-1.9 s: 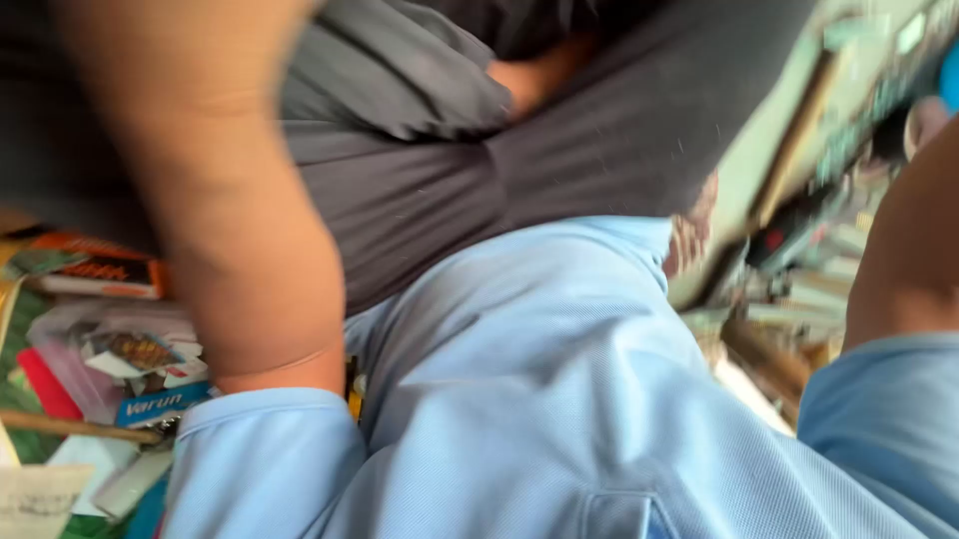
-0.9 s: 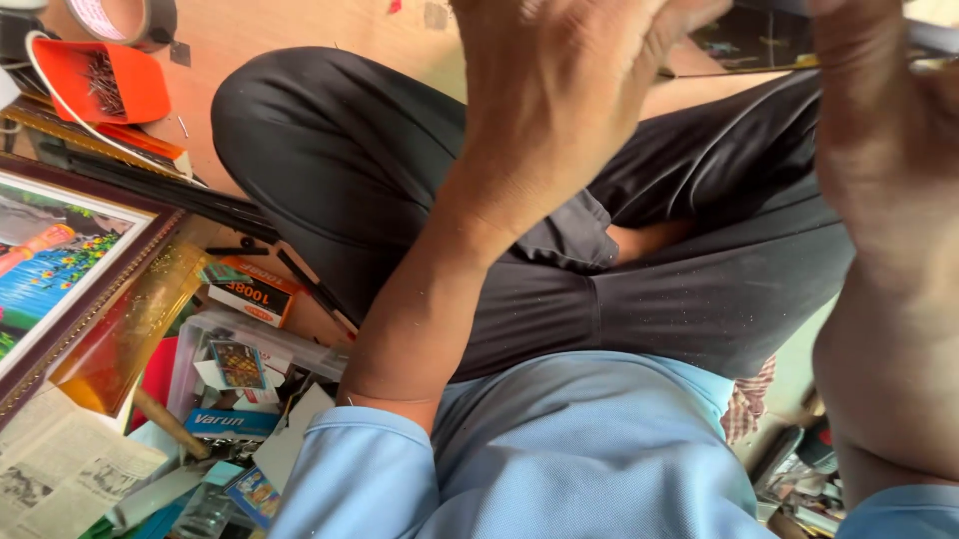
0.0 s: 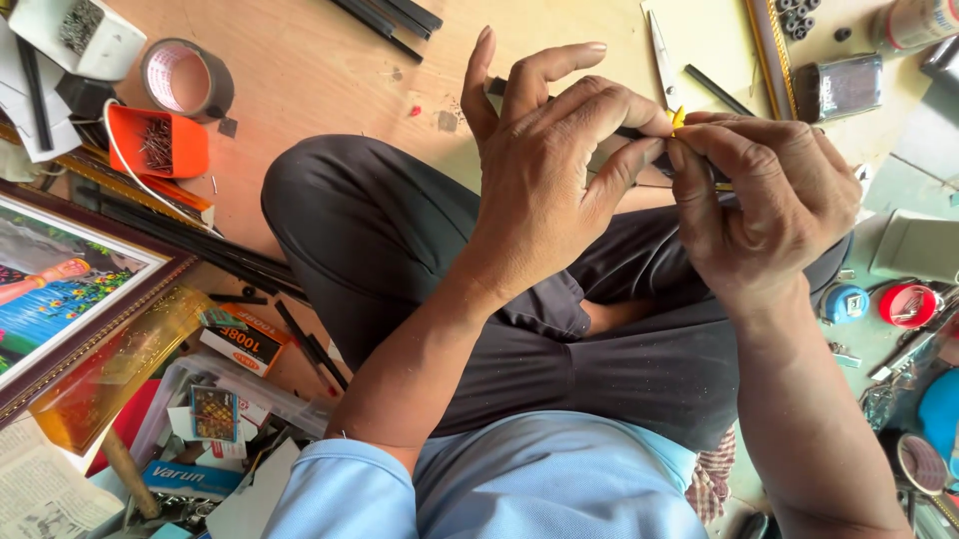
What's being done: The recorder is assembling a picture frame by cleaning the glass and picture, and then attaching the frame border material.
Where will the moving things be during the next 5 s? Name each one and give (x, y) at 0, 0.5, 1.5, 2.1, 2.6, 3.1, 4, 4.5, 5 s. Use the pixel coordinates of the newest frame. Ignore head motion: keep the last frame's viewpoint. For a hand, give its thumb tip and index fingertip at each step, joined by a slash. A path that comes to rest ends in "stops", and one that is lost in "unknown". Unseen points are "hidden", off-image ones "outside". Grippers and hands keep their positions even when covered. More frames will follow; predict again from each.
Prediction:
glass-covered deity picture panel: (644, 157) (639, 159) (692, 162) (707, 163) (699, 177) (697, 163) (693, 163) (665, 164) (687, 172)
wooden-handled hammer: hidden hidden hidden hidden (843, 383) (927, 257) hidden hidden hidden
left hand: (667, 145)/(659, 132) (665, 147)/(656, 135) (682, 139)/(665, 136) (705, 145)/(686, 140) (700, 153)/(683, 145) (694, 131)/(677, 132) (671, 129)/(677, 109) (651, 140)/(654, 117) (656, 146)/(657, 101)
right hand: (676, 136)/(695, 136) (663, 165)/(668, 133) (899, 231)/(906, 207) (827, 359)/(840, 342) (823, 396)/(851, 387) (874, 281)/(880, 239) (887, 287)/(877, 233) unknown

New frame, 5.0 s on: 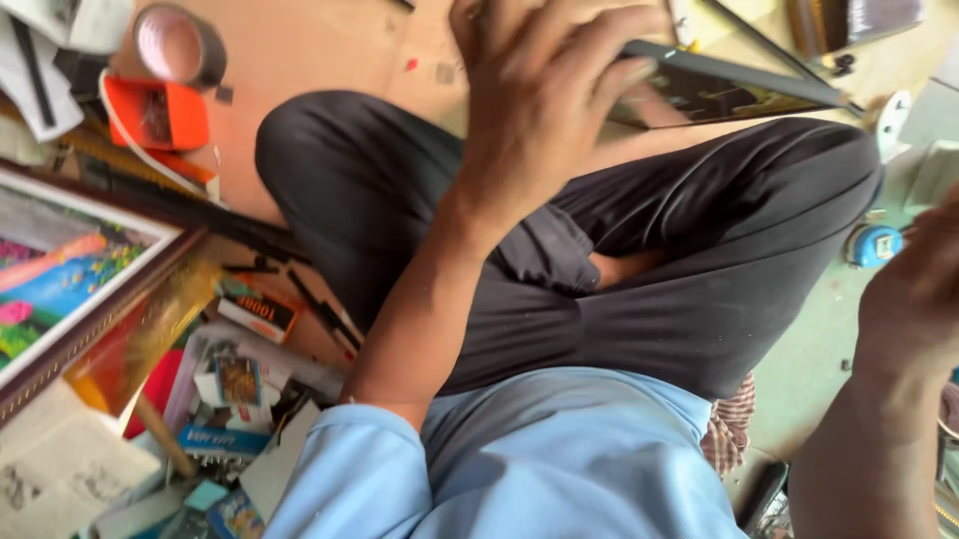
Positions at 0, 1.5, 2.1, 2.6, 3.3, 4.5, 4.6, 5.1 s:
glass-covered deity picture panel: (674, 87) (549, 19) (597, 13) (595, 10) (539, 3) outside outside (585, 7)
black frame border strip: (776, 48) (824, 38) outside outside outside outside outside outside
left hand: (641, 62)/(636, 6) (540, 20)/outside outside outside outside outside outside outside
right hand: outside/(915, 239) (757, 28)/(750, 23) outside (826, 49)/(823, 6) outside outside outside (749, 18)/outside

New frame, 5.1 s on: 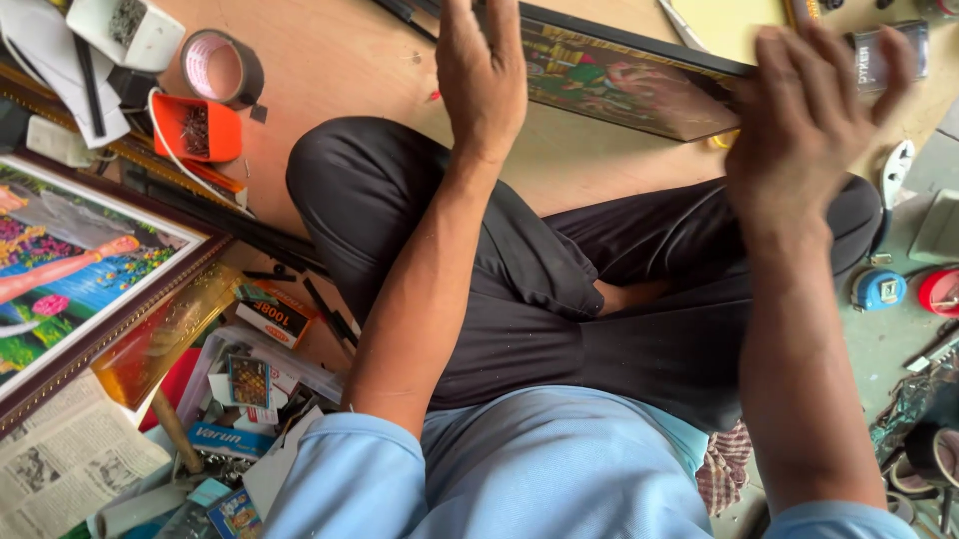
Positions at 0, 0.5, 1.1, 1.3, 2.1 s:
glass-covered deity picture panel: (607, 78) (611, 69) (656, 90) stops
black frame border strip: (637, 42) (651, 32) (668, 56) stops
left hand: outside (684, 115)/(707, 32) (647, 59)/(655, 28) (640, 57)/(637, 27) (648, 56)/(643, 33)
right hand: (760, 97)/(756, 55) (782, 90)/(786, 37) (777, 95)/(781, 47) (778, 99)/(781, 49) (753, 76)/(752, 81)

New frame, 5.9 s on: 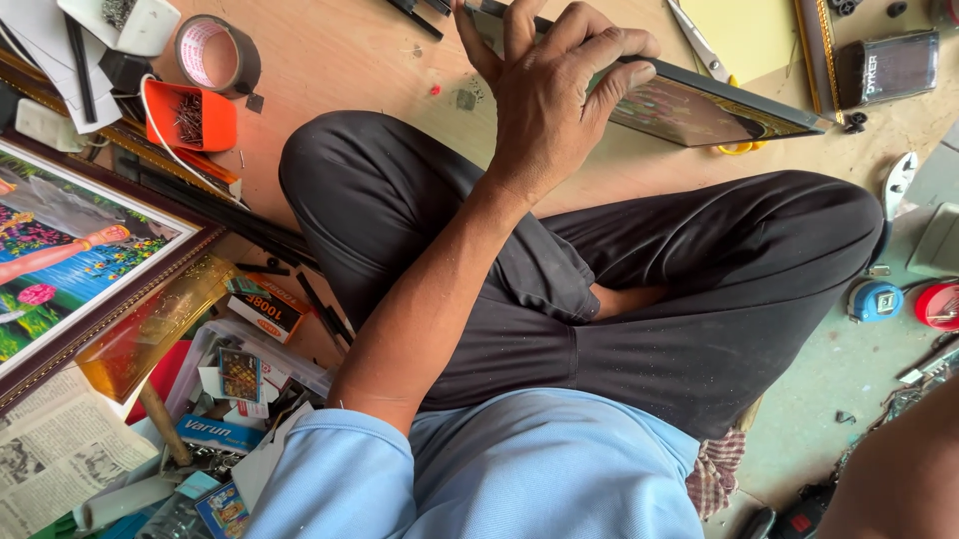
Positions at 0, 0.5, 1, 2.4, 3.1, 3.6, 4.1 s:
glass-covered deity picture panel: (667, 105) (677, 93) (671, 98) (649, 99) (677, 107) (679, 116) (657, 123)
black frame border strip: (667, 72) (678, 61) (673, 63) (629, 70) (680, 83) (682, 90) (658, 93)
wooden-handled hammer: (749, 412) (749, 412) (749, 412) hidden hidden hidden (790, 208)
left hand: (656, 68)/(648, 51) (661, 59)/(654, 40) (650, 57)/(641, 43) (651, 85)/(646, 75) (659, 81)/(638, 65) (658, 86)/(632, 71) (645, 81)/(630, 70)

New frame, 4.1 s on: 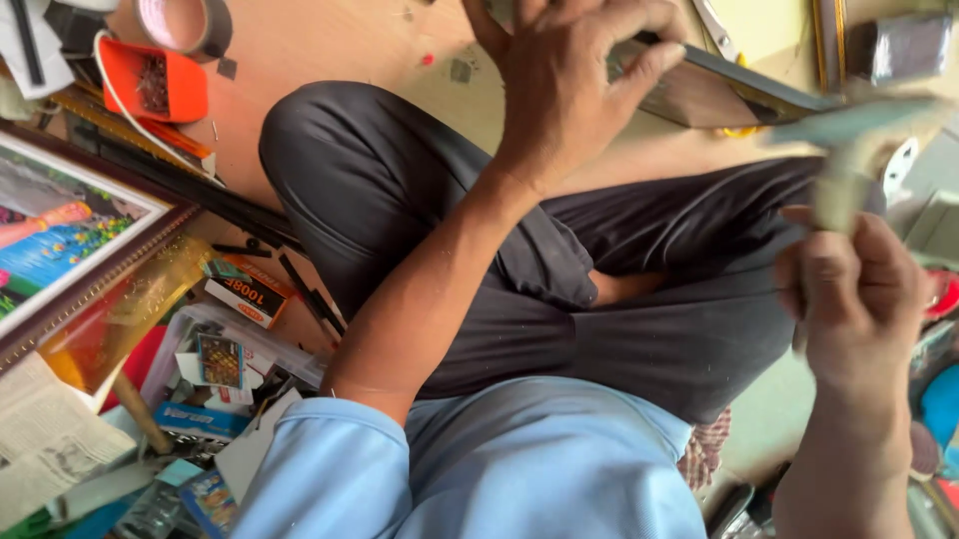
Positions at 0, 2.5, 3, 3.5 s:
glass-covered deity picture panel: (689, 90) (689, 74) (668, 65) (635, 48)
black frame border strip: (692, 55) (685, 32) (674, 23) (811, 50)
wooden-handled hammer: (839, 187) (926, 265) (851, 377) (851, 377)
left hand: (679, 41)/(662, 28) (654, 37)/outside (633, 33)/outside outside
right hand: (844, 235)/(823, 208) (887, 313)/(895, 311) (835, 178)/(938, 153) (772, 89)/(777, 85)

